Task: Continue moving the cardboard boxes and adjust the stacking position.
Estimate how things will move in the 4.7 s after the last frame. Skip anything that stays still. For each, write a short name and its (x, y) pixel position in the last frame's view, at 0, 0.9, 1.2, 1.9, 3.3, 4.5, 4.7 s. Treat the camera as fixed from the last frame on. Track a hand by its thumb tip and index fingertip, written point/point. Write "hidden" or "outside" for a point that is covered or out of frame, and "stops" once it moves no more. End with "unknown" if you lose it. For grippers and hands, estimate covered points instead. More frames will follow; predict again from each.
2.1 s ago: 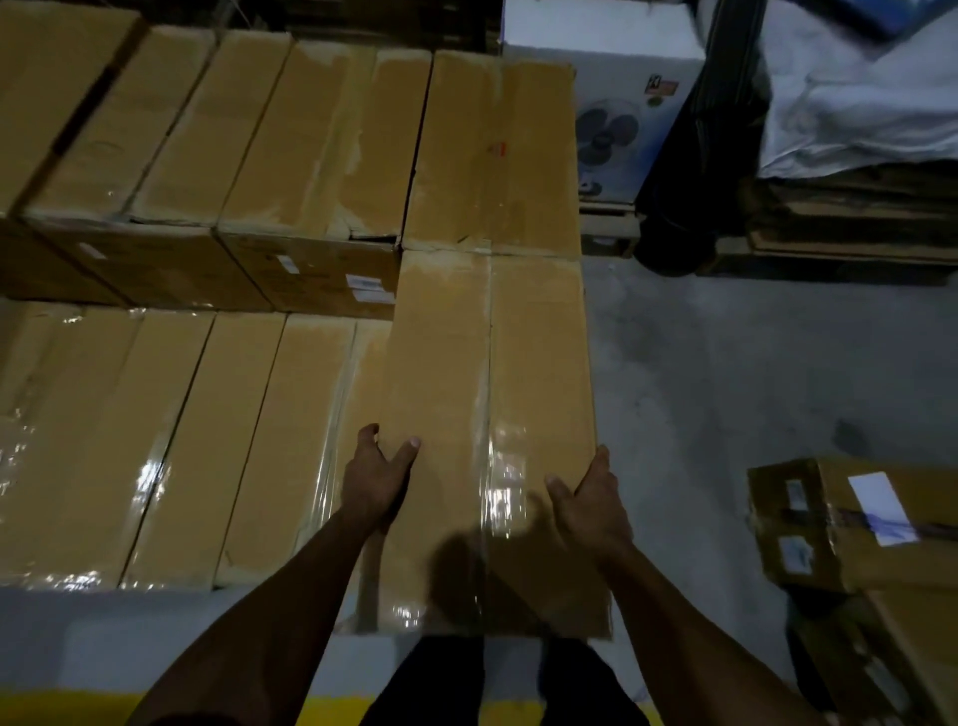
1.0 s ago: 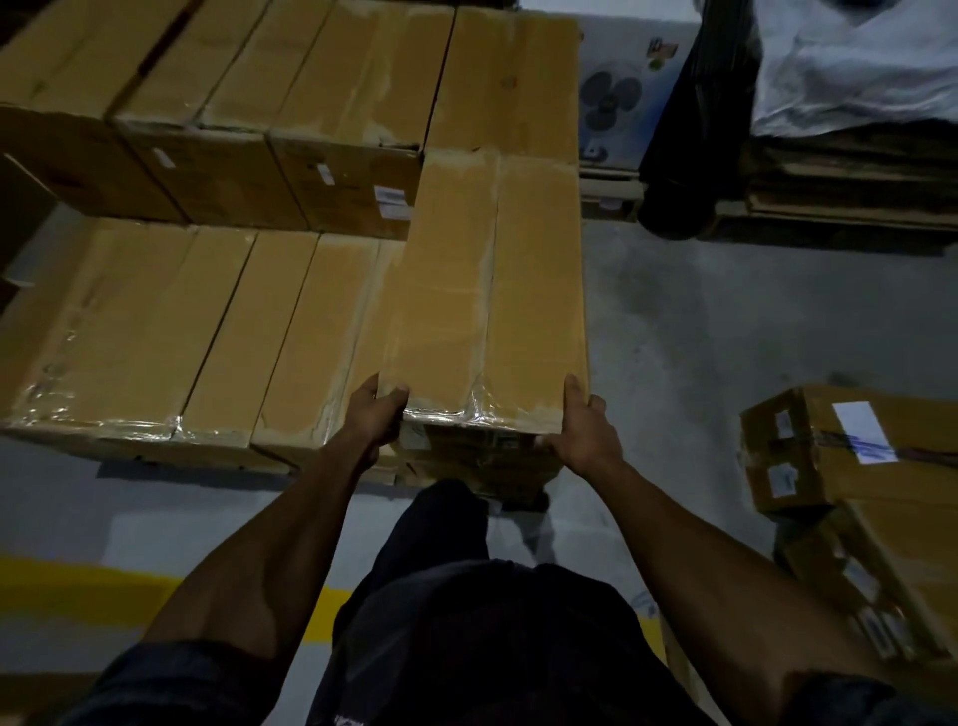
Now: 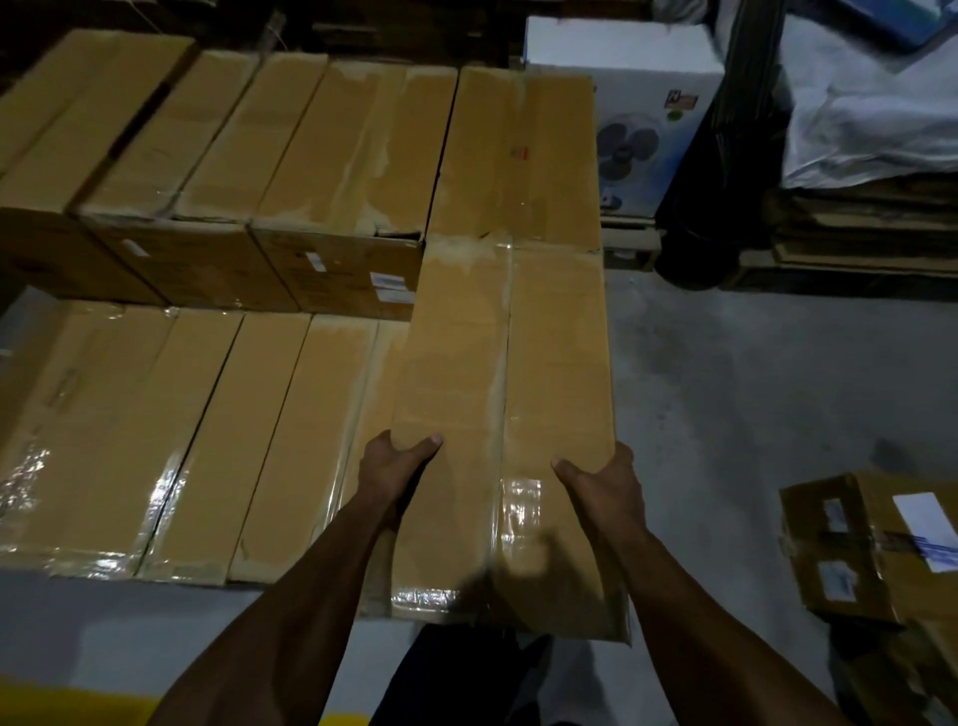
plain cardboard box with clear tape: (504, 424) (506, 413) (504, 404) (504, 434) (545, 484) stops
left hand: (445, 438)/(424, 441) (438, 424)/(420, 427) (433, 449)/(380, 432) (412, 533)/(387, 554) (732, 650)/(678, 580) outside outside
right hand: (552, 457)/(605, 446) (552, 448)/(623, 429) (557, 481)/(620, 443) (571, 573)/(610, 517) (831, 712)/(853, 663) outside outside

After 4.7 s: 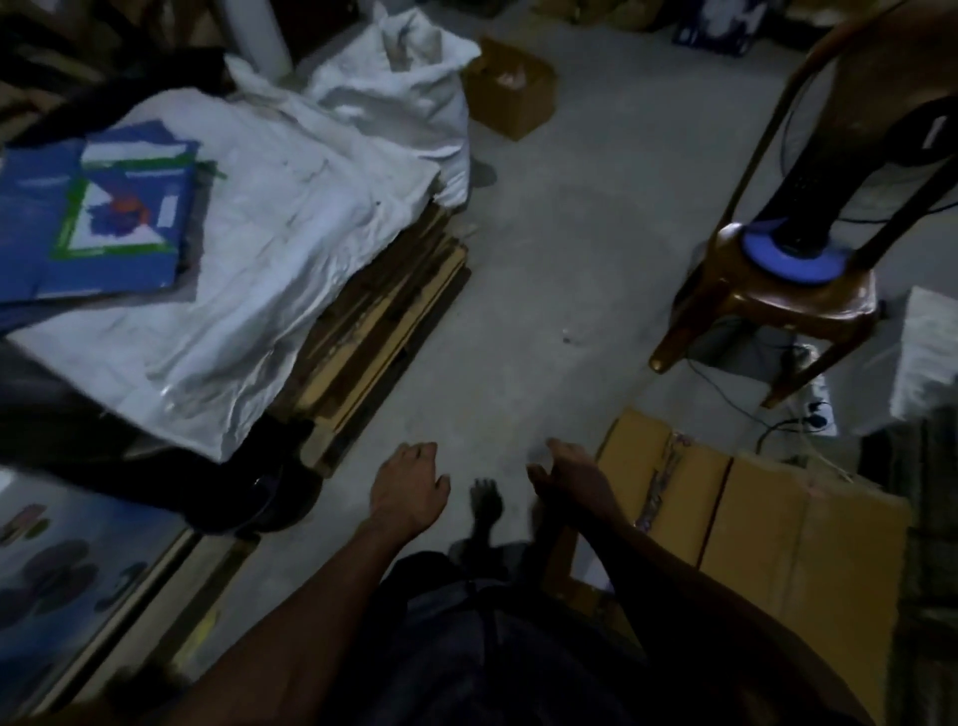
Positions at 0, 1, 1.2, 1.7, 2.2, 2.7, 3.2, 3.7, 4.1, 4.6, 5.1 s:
Flipkart-taped box with white label: (659, 494) (659, 494) (659, 494) (659, 494) (626, 526) (610, 522) (582, 507) (567, 516) (586, 574) outside outside
left hand: (445, 469)/(428, 437) (627, 361)/(638, 354) (655, 384)/(635, 374) (705, 438)/(710, 415) (678, 463)/(669, 445) (675, 458)/(668, 440) (645, 437)/(643, 420) (648, 439)/(644, 421) (709, 477)/(709, 459) (905, 684)/outside outside
right hand: (531, 466)/(551, 443) (641, 475)/(667, 525) (634, 510)/(640, 559) (651, 565)/(641, 636) (627, 584)/(608, 622) (621, 593)/(595, 625) (589, 589)/(568, 622) (557, 633)/(519, 687) outside outside outside

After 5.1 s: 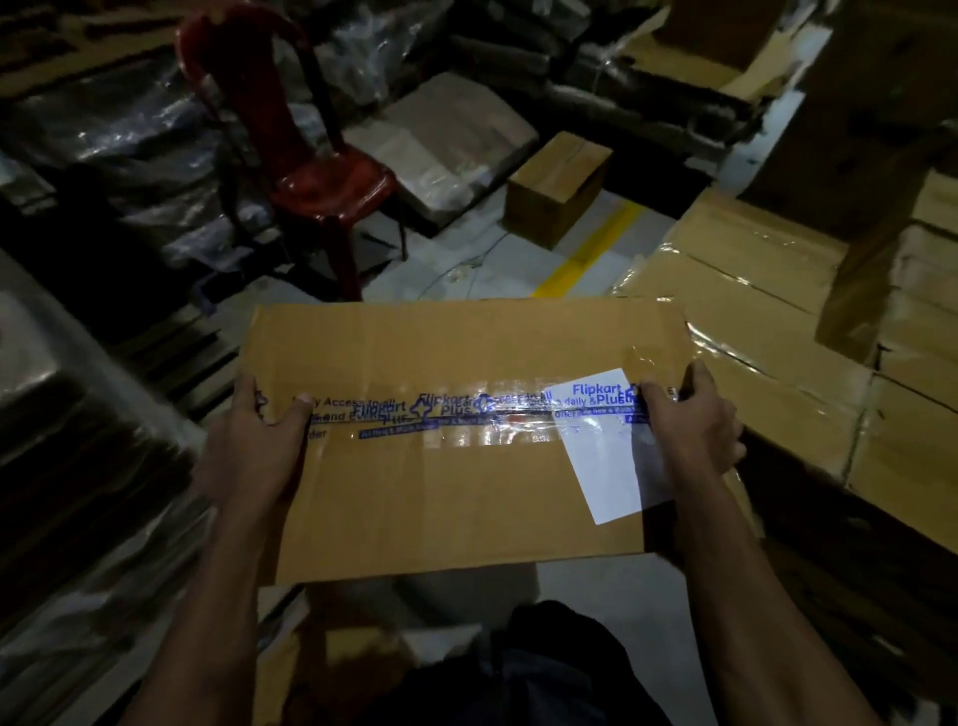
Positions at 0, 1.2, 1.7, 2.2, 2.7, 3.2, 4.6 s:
Flipkart-taped box with white label: (479, 431) (631, 231) (615, 211) (617, 230) (615, 229) (614, 216) (774, 130)
left hand: (306, 386)/(250, 367) (548, 176)/(525, 163) (538, 167)/(535, 154) (617, 174)/(613, 169) (635, 183)/(641, 187) (631, 170)/(674, 165) (799, 100)/(843, 93)
right hand: (649, 375)/(700, 358) (776, 231)/(804, 240) (666, 249)/(711, 274) (667, 243)/(710, 278) (663, 238)/(695, 275) (633, 213)/(640, 265) (799, 123)/(828, 149)

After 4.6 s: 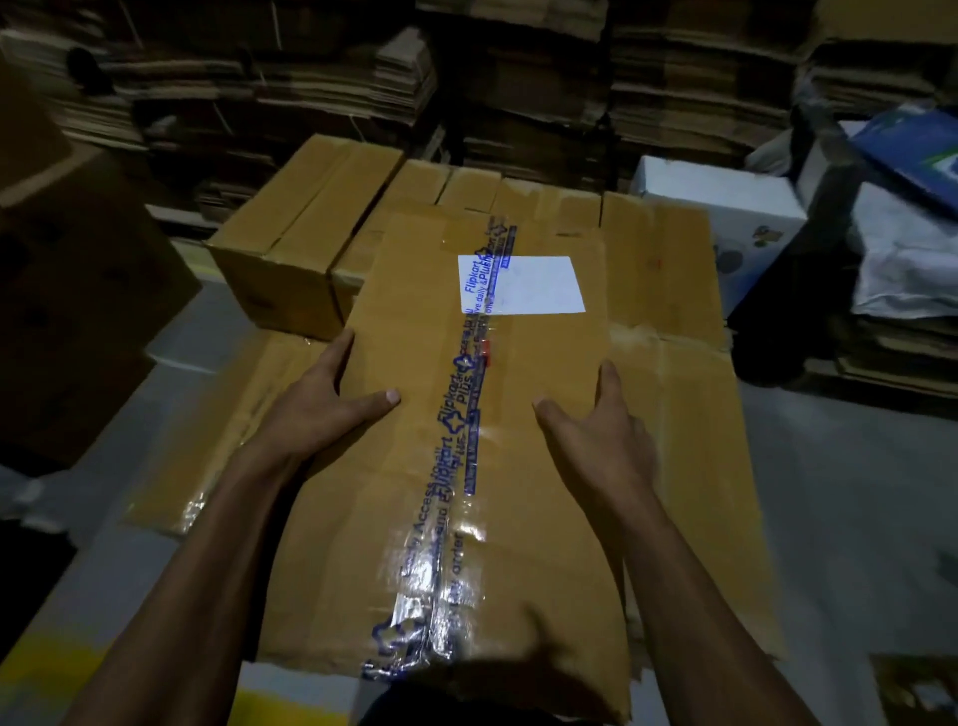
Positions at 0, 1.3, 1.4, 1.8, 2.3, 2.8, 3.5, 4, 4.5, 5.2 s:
Flipkart-taped box with white label: (461, 427) (489, 448) (489, 445) (492, 451) (498, 452) (500, 459) (500, 440) (500, 439) (504, 436) (504, 432)
left hand: (399, 389)/(348, 323) (449, 409)/(411, 388) (450, 408)/(413, 389) (450, 423)/(417, 397) (455, 424)/(422, 401) (458, 425)/(430, 401) (451, 452)/(416, 415) (406, 584)/(387, 509) (403, 572)/(388, 514) (403, 565)/(387, 506)
right hand: (549, 391)/(616, 354) (539, 435)/(579, 442) (536, 433)/(577, 439) (537, 420)/(578, 436) (534, 423)/(586, 437) (543, 430)/(583, 446) (539, 494)/(566, 465) (530, 617)/(558, 556) (539, 608)/(555, 558) (553, 608)/(559, 554)

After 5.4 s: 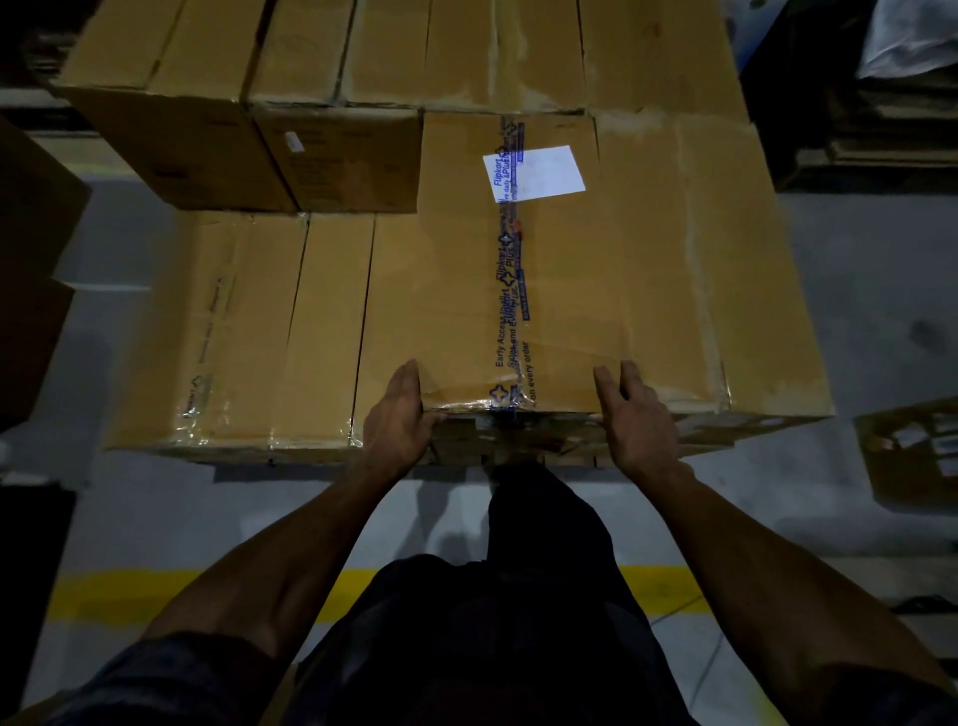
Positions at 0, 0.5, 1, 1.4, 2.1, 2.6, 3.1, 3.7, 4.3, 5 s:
left hand: (442, 415)/(411, 369) (439, 417)/(412, 358) (445, 415)/(430, 352) (472, 449)/(458, 392) (760, 589)/(740, 520) outside outside outside outside outside
right hand: (606, 419)/(605, 364) (597, 420)/(604, 366) (599, 413)/(606, 383) (621, 511)/(638, 495) (876, 693)/(902, 672) outside outside outside outside outside

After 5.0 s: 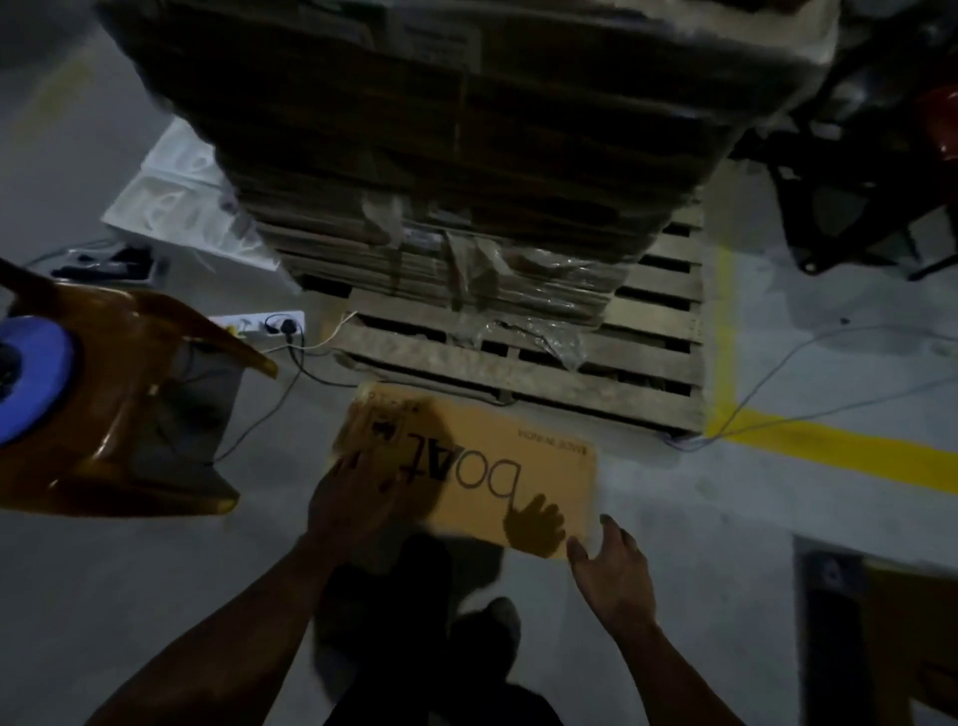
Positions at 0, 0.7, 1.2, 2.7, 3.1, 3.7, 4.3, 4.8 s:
boAt cardboard box with pink sticker: (464, 472) (474, 452) (474, 481) hidden (496, 500) (581, 529) (854, 614) outside
left hand: (401, 475)/(381, 460) (362, 468)/(338, 459) (368, 450)/(352, 449) unknown
right hand: (570, 536)/(605, 514) (534, 518)/(569, 524) (567, 519)/(585, 535) unknown

